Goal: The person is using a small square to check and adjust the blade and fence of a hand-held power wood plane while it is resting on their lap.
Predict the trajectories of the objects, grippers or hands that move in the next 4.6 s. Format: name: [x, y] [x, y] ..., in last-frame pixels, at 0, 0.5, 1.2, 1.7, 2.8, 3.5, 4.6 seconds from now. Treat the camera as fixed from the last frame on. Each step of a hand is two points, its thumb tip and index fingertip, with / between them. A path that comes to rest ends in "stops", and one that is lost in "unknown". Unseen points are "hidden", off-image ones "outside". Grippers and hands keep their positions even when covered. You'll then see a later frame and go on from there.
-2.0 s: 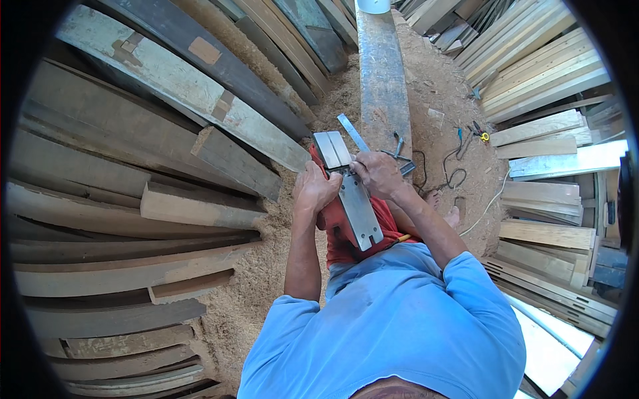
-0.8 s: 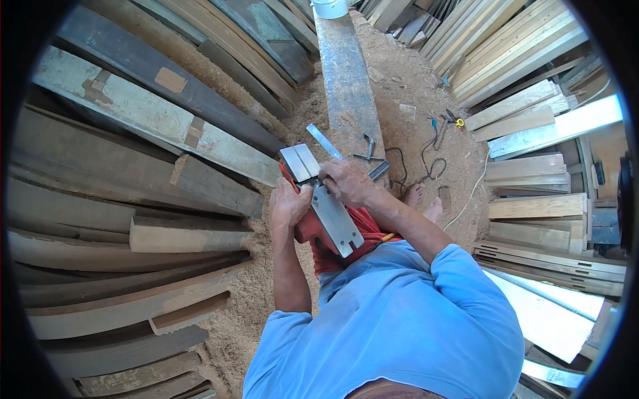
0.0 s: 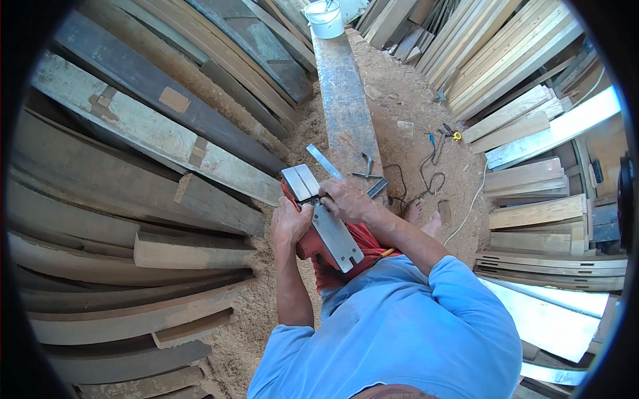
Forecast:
right hand: [321, 199]/[325, 194] [323, 199]/[324, 194] [321, 199]/[325, 194] [321, 199]/[325, 194] [325, 199]/[326, 195] [325, 197]/[323, 191] [367, 148]/[370, 150]

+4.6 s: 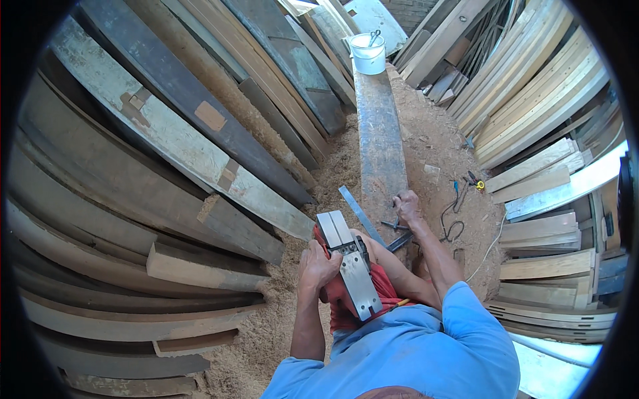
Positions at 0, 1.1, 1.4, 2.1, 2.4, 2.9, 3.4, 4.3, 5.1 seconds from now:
right hand: [394, 197]/[397, 200] [347, 249]/[345, 246] [344, 248]/[347, 243] [342, 248]/[346, 244] [339, 248]/[345, 243] [340, 249]/[346, 244] [339, 247]/[345, 245] [339, 248]/[346, 245] [341, 253]/[343, 248]

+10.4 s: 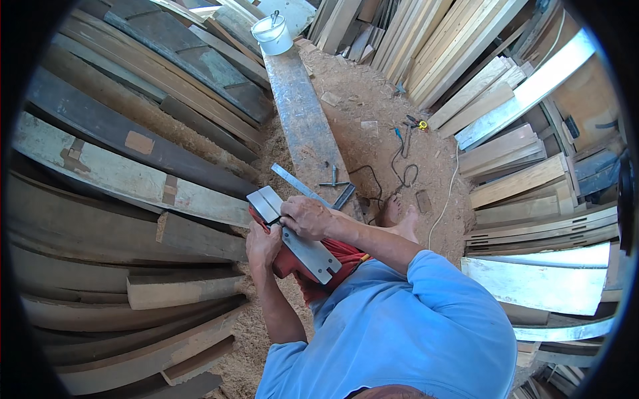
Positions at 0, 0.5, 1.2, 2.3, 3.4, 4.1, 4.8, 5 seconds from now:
right hand: [285, 222]/[286, 216] [281, 221]/[285, 216] [284, 221]/[287, 216] [282, 222]/[287, 216] [286, 219]/[289, 214] [298, 192]/[301, 190] [329, 161]/[331, 157] [322, 157]/[319, 154]

